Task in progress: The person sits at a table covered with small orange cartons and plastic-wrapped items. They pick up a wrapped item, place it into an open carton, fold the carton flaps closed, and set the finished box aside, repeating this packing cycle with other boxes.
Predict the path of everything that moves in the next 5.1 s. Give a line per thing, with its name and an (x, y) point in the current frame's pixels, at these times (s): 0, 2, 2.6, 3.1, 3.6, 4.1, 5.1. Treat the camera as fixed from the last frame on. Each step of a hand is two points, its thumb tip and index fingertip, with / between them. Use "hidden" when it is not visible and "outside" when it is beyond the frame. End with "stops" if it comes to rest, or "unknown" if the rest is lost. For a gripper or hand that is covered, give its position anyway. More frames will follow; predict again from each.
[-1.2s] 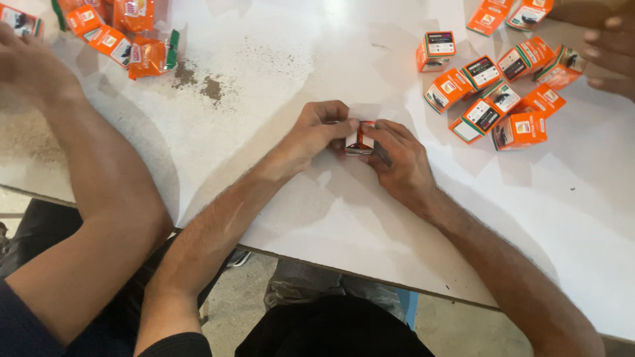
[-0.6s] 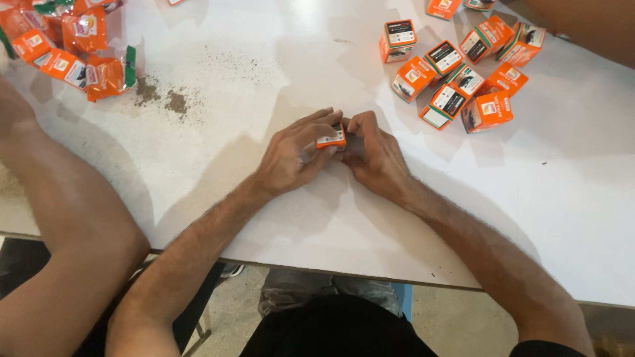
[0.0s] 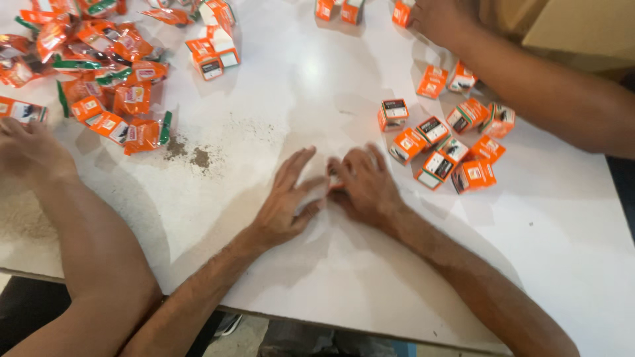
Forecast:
small orange carton: hidden (398, 62) (398, 62) hidden hidden hidden (424, 74)
orange and green plastic packet: hidden (400, 162) (400, 162) (400, 162) (400, 162) (400, 162) (389, 131)
left hand: (321, 200)/(322, 175) (267, 45)/(261, 19) (232, 131)/(212, 110) (332, 217)/(310, 183) (353, 226)/(357, 200) (387, 222)/(404, 174) (402, 168)/(404, 144)
right hand: (340, 191)/(341, 157) (320, 229)/(311, 203) (305, 215)/(301, 185) (322, 244)/(336, 181) (464, 182)/(501, 149) (412, 174)/(399, 120) (399, 83)/(419, 75)

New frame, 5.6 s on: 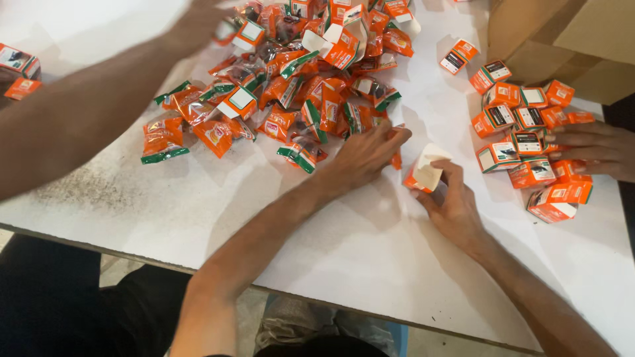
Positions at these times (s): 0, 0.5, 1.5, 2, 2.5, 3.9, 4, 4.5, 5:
small orange carton: (426, 173) (392, 208) (386, 196) (377, 194) (374, 191) (430, 150) (478, 128) stops
orange and green plastic packet: (393, 149) (376, 208) (370, 194) (366, 193) hidden hidden hidden hidden hidden
small orange carton: (238, 103) (238, 103) (238, 103) (238, 103) (238, 103) (250, 106) (248, 105) (383, 185) (373, 197)
orange and green plastic packet: (302, 153) (302, 153) (302, 153) (302, 153) (302, 153) (302, 153) (302, 153) (319, 154) (347, 194)
left hand: (385, 157)/(405, 131) (364, 214)/(380, 191) (369, 192)/(362, 182) (358, 184)/(366, 188) (356, 202)/(364, 179) (255, 123)/(245, 94) (249, 116)/(228, 89) (319, 160)/(316, 139) (337, 205)/(331, 194)
right hand: (414, 192)/(434, 162) (376, 224)/(385, 182) (368, 219)/(393, 178) (370, 215)/(376, 186) (359, 202)/(378, 181) (394, 175)/(415, 144) (380, 184)/(403, 149) (364, 200)/(385, 158) (365, 216)/(368, 178)

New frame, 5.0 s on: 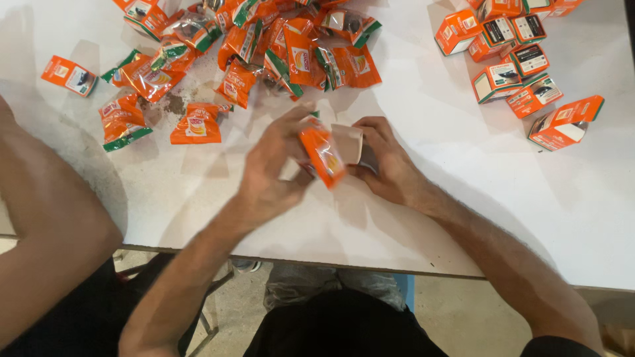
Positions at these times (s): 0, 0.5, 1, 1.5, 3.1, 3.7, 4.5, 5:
small orange carton: (353, 149) (350, 142) (343, 138) (341, 147) (450, 51) stops
orange and green plastic packet: (321, 151) (351, 147) (346, 143) (341, 148) hidden hidden hidden hidden
small orange carton: hidden hidden hidden hidden hidden (387, 111) (368, 141) (345, 136)
orange and green plastic packet: (349, 66) (349, 66) (349, 66) (349, 66) (349, 66) (363, 64) (361, 137) (344, 134)
left hand: (316, 164)/(305, 153) (351, 152)/(348, 137) (341, 133)/(331, 125) (335, 135)/(333, 138) (351, 59)/(361, 37) (353, 78)/(360, 54) (353, 131)/(351, 124) (344, 127)/(337, 121)
right hand: (352, 170)/(349, 128) (356, 171)/(353, 135) (354, 163)/(368, 125) (353, 166)/(348, 142) (387, 118)/(416, 78) (379, 132)/(393, 97) (351, 160)/(356, 128) (360, 155)/(355, 121)

